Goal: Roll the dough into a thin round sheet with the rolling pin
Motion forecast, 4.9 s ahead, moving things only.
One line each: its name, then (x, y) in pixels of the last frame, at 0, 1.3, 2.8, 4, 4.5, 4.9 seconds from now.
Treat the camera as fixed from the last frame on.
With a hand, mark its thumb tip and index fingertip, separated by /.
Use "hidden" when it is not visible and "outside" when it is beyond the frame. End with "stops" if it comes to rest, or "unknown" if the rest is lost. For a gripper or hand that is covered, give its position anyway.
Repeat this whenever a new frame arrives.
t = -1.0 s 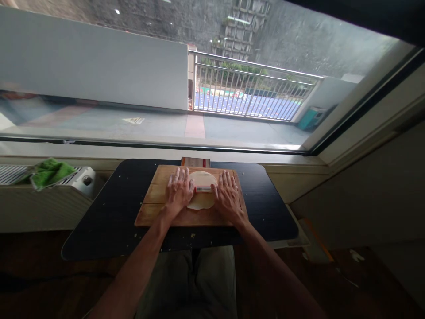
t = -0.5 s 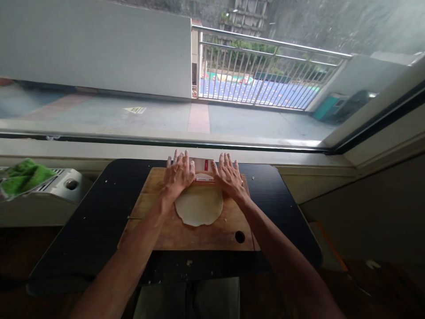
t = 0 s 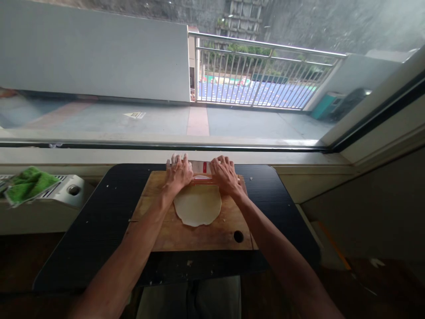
wooden rolling pin with red label: (205, 181) (207, 183) (204, 200) (203, 211) (202, 200) (202, 211)
round sheet of dough: (198, 203) (199, 203) (197, 214) (201, 217) (198, 210) (201, 216)
left hand: (189, 165)/(186, 154) (196, 171)/(195, 175) (195, 189)/(196, 194) (189, 198)/(189, 186) (190, 186)/(194, 172) (189, 200)/(190, 186)
right hand: (210, 163)/(210, 164) (208, 176)/(207, 178) (203, 200)/(200, 198) (215, 201)/(215, 185) (214, 183)/(215, 170) (214, 200)/(215, 183)

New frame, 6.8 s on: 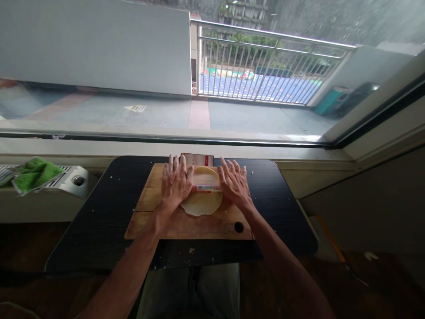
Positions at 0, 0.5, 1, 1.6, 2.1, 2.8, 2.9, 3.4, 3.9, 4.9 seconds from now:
wooden rolling pin with red label: (206, 189) (206, 197) (205, 180) (207, 172) (204, 179) (219, 198) (229, 198) (218, 202) (207, 211) (213, 191)
round sheet of dough: (202, 192) (202, 192) (202, 192) (202, 192) (202, 192) (200, 190) (201, 192) (204, 205) stops
left hand: (191, 169)/(186, 155) (190, 188)/(181, 172) (193, 161)/(189, 148) (195, 152)/(188, 140) (191, 168)/(185, 153) (190, 172)/(182, 181) unknown
right hand: (220, 166)/(221, 156) (221, 187)/(224, 173) (220, 157)/(222, 149) (219, 142)/(220, 139) (209, 164)/(211, 151) (221, 201)/(218, 195) (228, 201)/(228, 199) (218, 208)/(216, 198) (219, 206)/(224, 193) (229, 172)/(232, 163)

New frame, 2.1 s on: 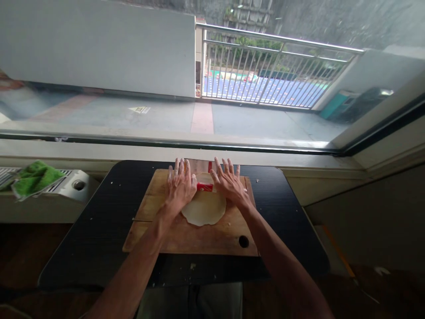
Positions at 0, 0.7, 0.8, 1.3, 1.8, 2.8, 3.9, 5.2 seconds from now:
wooden rolling pin with red label: (207, 187) (222, 208) (233, 208) (221, 212) (209, 222) (216, 200) (215, 207) (218, 194)
round sheet of dough: (204, 204) (202, 199) (203, 201) (206, 214) stops
left hand: (193, 175)/(188, 160) (192, 180)/(184, 188) unknown
right hand: (212, 171)/(214, 158) (224, 211)/(221, 205) (232, 212)/(232, 209) (221, 219)/(219, 208) (222, 217)/(227, 203) (233, 180)/(236, 171) (233, 202)/(231, 187) (219, 192)/(225, 177)

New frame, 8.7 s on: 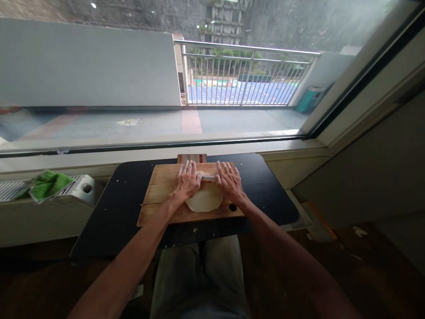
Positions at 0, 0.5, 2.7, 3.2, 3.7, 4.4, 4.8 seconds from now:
wooden rolling pin with red label: (209, 178) (206, 194) (241, 189) (234, 195) (241, 198) (200, 199) (200, 197)
left hand: (199, 173)/(196, 159) (193, 196)/(194, 183) (188, 194)/(180, 197) (202, 187)/(193, 185) (189, 186)/(186, 185) (180, 185)/(183, 182) (178, 188)/(182, 180)
right hand: (217, 174)/(218, 161) (217, 202)/(217, 186) (239, 206)/(240, 202) (220, 210)/(230, 208) (230, 208)/(237, 204) (206, 203)/(208, 201) (215, 187)/(216, 173)

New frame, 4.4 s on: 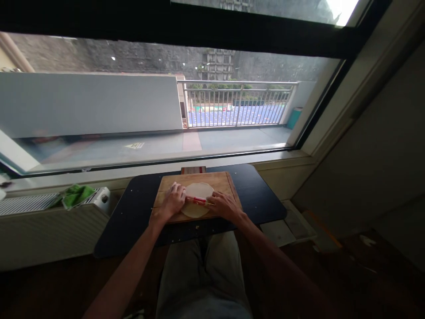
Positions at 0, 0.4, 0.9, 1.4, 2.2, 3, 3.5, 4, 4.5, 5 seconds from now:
wooden rolling pin with red label: (201, 202) (200, 201) (202, 193) (202, 190) (203, 189) (201, 193) (199, 197) (199, 191) (197, 199) (199, 192)
left hand: (183, 191)/(187, 189) (182, 194)/(185, 188) (190, 181)/(190, 178) (191, 178)/(191, 171) (185, 181)/(185, 174) (184, 186)/(183, 180) (184, 190)/(181, 183) (185, 179)/(182, 172) (183, 194)/(180, 181) (186, 182)/(182, 170)
right hand: (206, 204)/(208, 204) (213, 191)/(213, 181) (208, 181)/(209, 172) (207, 179)/(208, 169) (214, 172)/(214, 167) (212, 186)/(211, 176) (210, 187)/(211, 177) (207, 173)/(206, 166) (209, 192)/(208, 182) (206, 181)/(205, 171)

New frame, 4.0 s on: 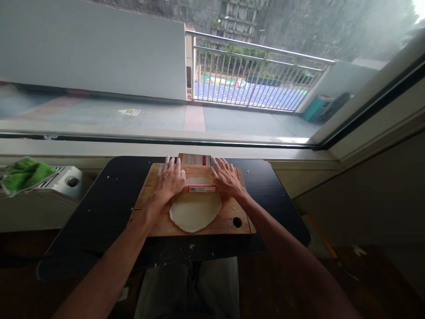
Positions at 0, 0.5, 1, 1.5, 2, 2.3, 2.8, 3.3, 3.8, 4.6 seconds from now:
wooden rolling pin with red label: (199, 189) (196, 203) (198, 192) (199, 179) (198, 190) (199, 185) (199, 176) (200, 184) (200, 184) (200, 178)
left hand: (182, 172)/(180, 160) (177, 194)/(175, 175) (183, 176)/(179, 159) (186, 161)/(181, 148) (182, 181)/(179, 167) (185, 176)/(183, 159) (186, 159)/(182, 147) (187, 180)/(184, 166) (187, 178)/(183, 166) (187, 166)/(179, 155)
right hand: (212, 168)/(212, 157) (213, 196)/(212, 180) (210, 179)/(210, 165) (212, 157)/(210, 147) (211, 184)/(212, 168) (210, 177)/(213, 163) (209, 163)/(210, 150) (211, 181)/(214, 167) (209, 176)/(215, 168) (210, 168)/(212, 154)

